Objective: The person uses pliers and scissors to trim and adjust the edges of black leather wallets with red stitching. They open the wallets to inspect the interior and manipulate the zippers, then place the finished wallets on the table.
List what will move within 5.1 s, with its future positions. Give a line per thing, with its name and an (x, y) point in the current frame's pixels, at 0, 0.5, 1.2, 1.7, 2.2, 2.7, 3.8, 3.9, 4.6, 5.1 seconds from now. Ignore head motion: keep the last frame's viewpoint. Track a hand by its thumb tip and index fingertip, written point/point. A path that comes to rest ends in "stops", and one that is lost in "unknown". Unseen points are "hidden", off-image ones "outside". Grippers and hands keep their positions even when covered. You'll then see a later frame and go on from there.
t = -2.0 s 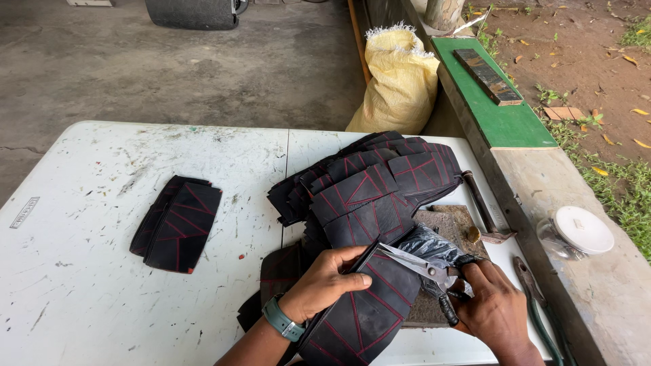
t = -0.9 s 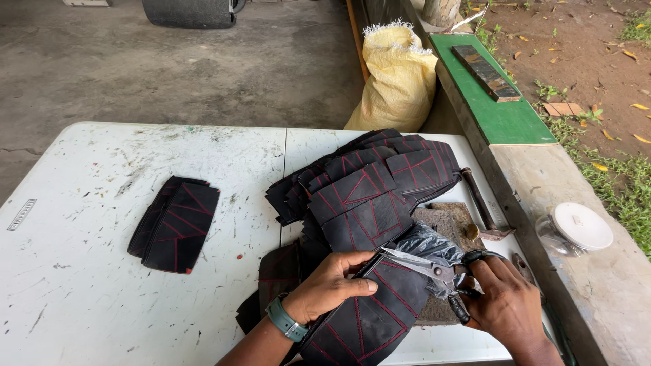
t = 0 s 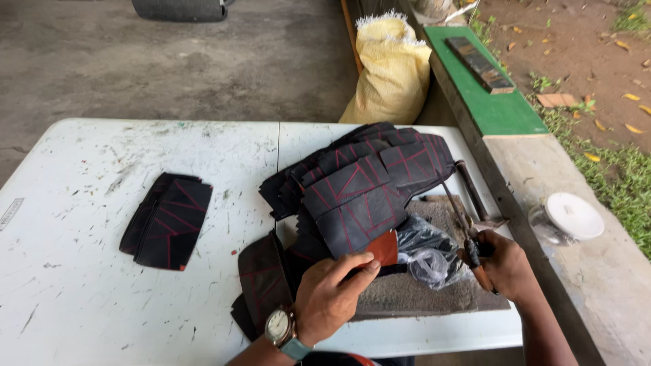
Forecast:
black leather wallet with red stitching and red lining: (372, 262) (367, 253) (380, 320) (346, 333) (316, 286) (337, 285) (340, 307) (340, 307) (286, 289) (280, 298)
large scissors with black wrapped handles: (468, 236) (469, 301) (462, 286) (439, 278) (399, 283) (400, 261) (414, 263) (413, 264) (470, 258) (476, 251)
left hand: (364, 277)/(376, 263) (363, 270)/(373, 254) (324, 274)/(302, 235) (312, 288)/(294, 246) (297, 274)/(313, 244) (315, 274)/(339, 238) (324, 281)/(354, 258) (325, 281)/(355, 258) (251, 243)/(239, 217) outside/(332, 362)
right hand: (461, 255)/(477, 251) (487, 325)/(496, 304) (448, 300)/(454, 287) (438, 292)/(448, 281) (411, 301)/(423, 278) (415, 280)/(428, 260) (434, 279)/(439, 255) (433, 282)/(439, 256) (477, 272)/(484, 260) (482, 274)/(490, 266)

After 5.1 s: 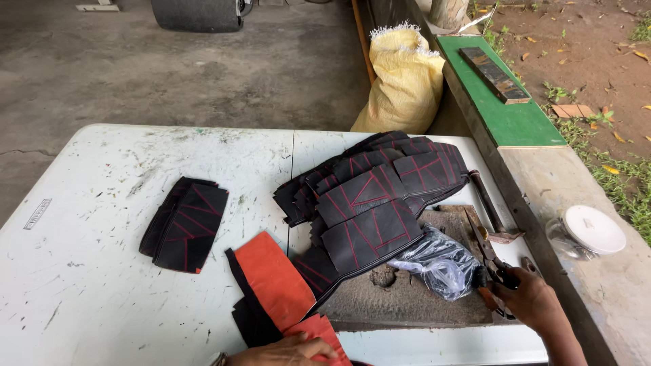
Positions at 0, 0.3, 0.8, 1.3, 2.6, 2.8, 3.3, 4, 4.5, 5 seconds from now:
black leather wallet with red stitching and red lining: (290, 305) (332, 300) (321, 274) (315, 315) (361, 295) (363, 294) (365, 287) (386, 261) (386, 285) (386, 288)
clear plastic bag of black zipper parts: (439, 263) (439, 263) (439, 263) (439, 263) (440, 258) (440, 256) (462, 253) stops
small metal zipper slider: hidden hidden hidden hidden hidden hidden (453, 267) (393, 265) (397, 264) (394, 269)
left hand: outside (318, 296)/(317, 279) (317, 294)/(325, 283) (365, 331)/(375, 303) (355, 329)/(351, 325) (347, 314)/(343, 310) (353, 291)/(350, 289) (382, 269)/(374, 265) (396, 268)/(389, 268) (391, 270)/(385, 271)
right hand: (494, 286)/(502, 278) (490, 287)/(508, 274) (487, 285)/(499, 279) (407, 335)/(408, 318) (445, 278)/(442, 275) (442, 278)/(442, 274) (458, 273)/(462, 270) (401, 273)/(396, 264) (407, 272)/(401, 262) (406, 278)/(395, 269)

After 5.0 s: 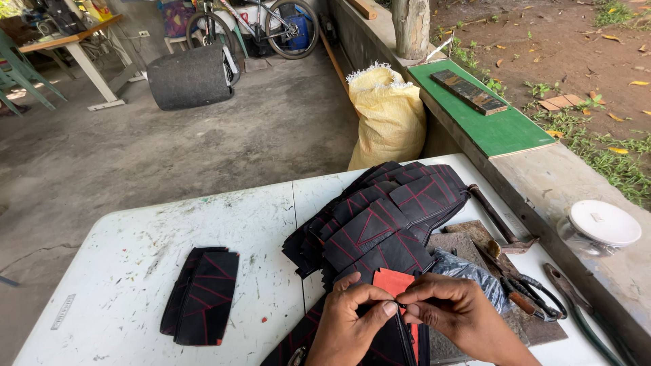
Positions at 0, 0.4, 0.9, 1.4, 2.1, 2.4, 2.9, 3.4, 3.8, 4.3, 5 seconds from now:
black leather wallet with red stitching and red lining: (397, 325) (391, 339) (390, 343) (362, 343) (390, 352) (392, 360) outside outside outside outside outside
small metal zipper slider: (401, 304) (399, 306) (400, 310) (328, 287) (371, 299) (387, 303) (392, 313) (390, 312) (393, 309) (392, 314) (393, 322)
left hand: (396, 306)/(391, 308) (397, 310)/(393, 312) (395, 312)/(392, 315) (313, 291)/(314, 286) (363, 299)/(365, 299) (376, 305)/(379, 306) (382, 318)/(386, 318) (382, 321)/(382, 320) (378, 318)/(384, 316) (379, 322)/(384, 319) (378, 326)/(385, 325)
right hand: (414, 311)/(401, 303) (411, 312)/(401, 302) (409, 316)/(401, 308) (423, 316)/(402, 295) (416, 303)/(409, 300) (406, 309)/(398, 299) (403, 327)/(381, 293) (404, 323)/(390, 301) (409, 322)/(395, 294) (408, 325)/(396, 299) (409, 325)/(399, 303)

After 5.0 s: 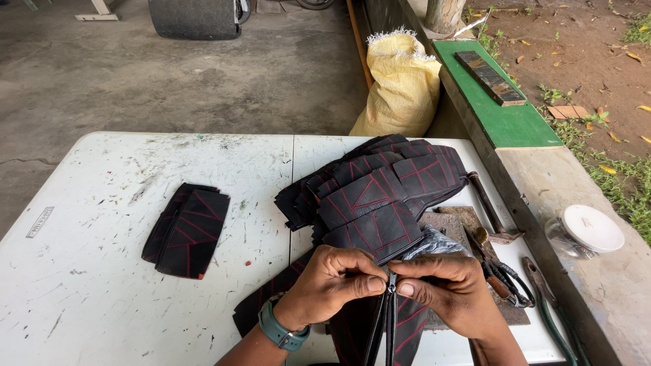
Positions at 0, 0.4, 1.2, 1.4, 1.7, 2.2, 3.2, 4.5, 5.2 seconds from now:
black leather wallet with red stitching and red lining: (378, 329) (386, 334) (352, 285) (358, 287) (361, 287) (354, 257) (353, 278) (373, 314) (403, 298)
small metal zipper slider: (392, 282) (395, 297) (371, 288) (377, 284) (383, 286) (374, 316) (368, 340) hidden hidden
left hand: (379, 283)/(385, 283) (387, 287)/(389, 288) (341, 212)/(344, 215) (349, 219)/(351, 222) (350, 223)/(351, 227) (343, 183)/(344, 184) (356, 212)/(356, 216) (395, 252)/(381, 246) (420, 330)/(391, 270)
right hand: (405, 288)/(398, 267) (404, 293)/(400, 287) (387, 283)/(404, 258) (390, 275)/(406, 253) (394, 279)/(411, 258) (386, 314)/(395, 294) (379, 342)/(373, 330) (404, 302)/(419, 260) (419, 283)/(407, 283)

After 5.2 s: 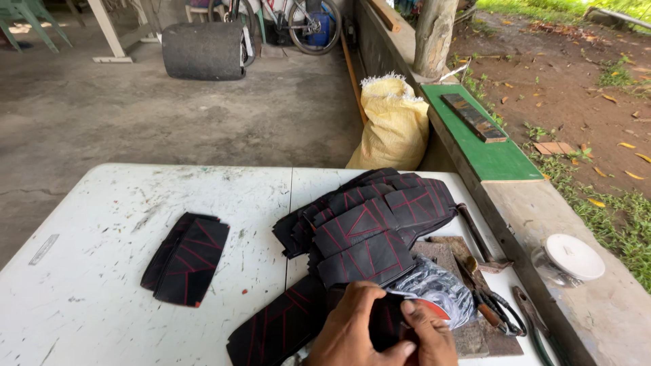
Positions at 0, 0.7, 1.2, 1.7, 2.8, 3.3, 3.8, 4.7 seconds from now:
black leather wallet with red stitching and red lining: (392, 317) (360, 298) (343, 294) (351, 283) (344, 243) (335, 230) (333, 238) (333, 245)
left hand: (407, 346)/(379, 289) (348, 312)/(346, 307) (343, 289)/(334, 294) (337, 262)/(347, 253) (317, 219)/(314, 215) (283, 239)/(285, 238) (280, 242)/(280, 242) (277, 237)/(276, 242)
right hand: (408, 303)/(397, 304) (362, 310)/(359, 300) (342, 304)/(341, 297) (355, 268)/(358, 262) (385, 284)/(387, 255) (366, 287)/(372, 268) (373, 269)/(374, 272) (370, 281)/(370, 285)

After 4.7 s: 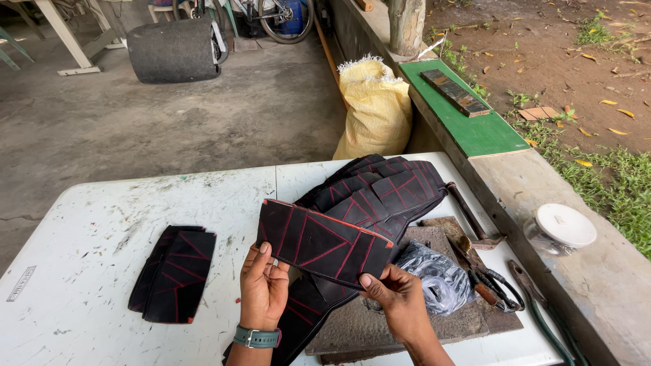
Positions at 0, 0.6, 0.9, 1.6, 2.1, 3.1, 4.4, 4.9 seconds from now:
black leather wallet with red stitching and red lining: (323, 245) (359, 239) (363, 239) (358, 238) (339, 232) (322, 248) (342, 290) (342, 292)
pliers with green handles: (531, 292) (531, 292) (531, 292) (531, 292) (531, 292) (531, 292) hidden (406, 282)
left hand: (264, 243)/(264, 249) (322, 240)/(321, 229) (326, 239)/(325, 230) (308, 230)/(306, 229) (279, 229)/(283, 223) (299, 249)/(290, 229) (337, 288)/(332, 269) (350, 293)/(344, 274)
right hand: (366, 278)/(366, 281) (376, 279)/(374, 278) (376, 276)/(372, 275) (378, 277)/(375, 277) (374, 273)/(376, 271) (376, 285)/(372, 286) unknown

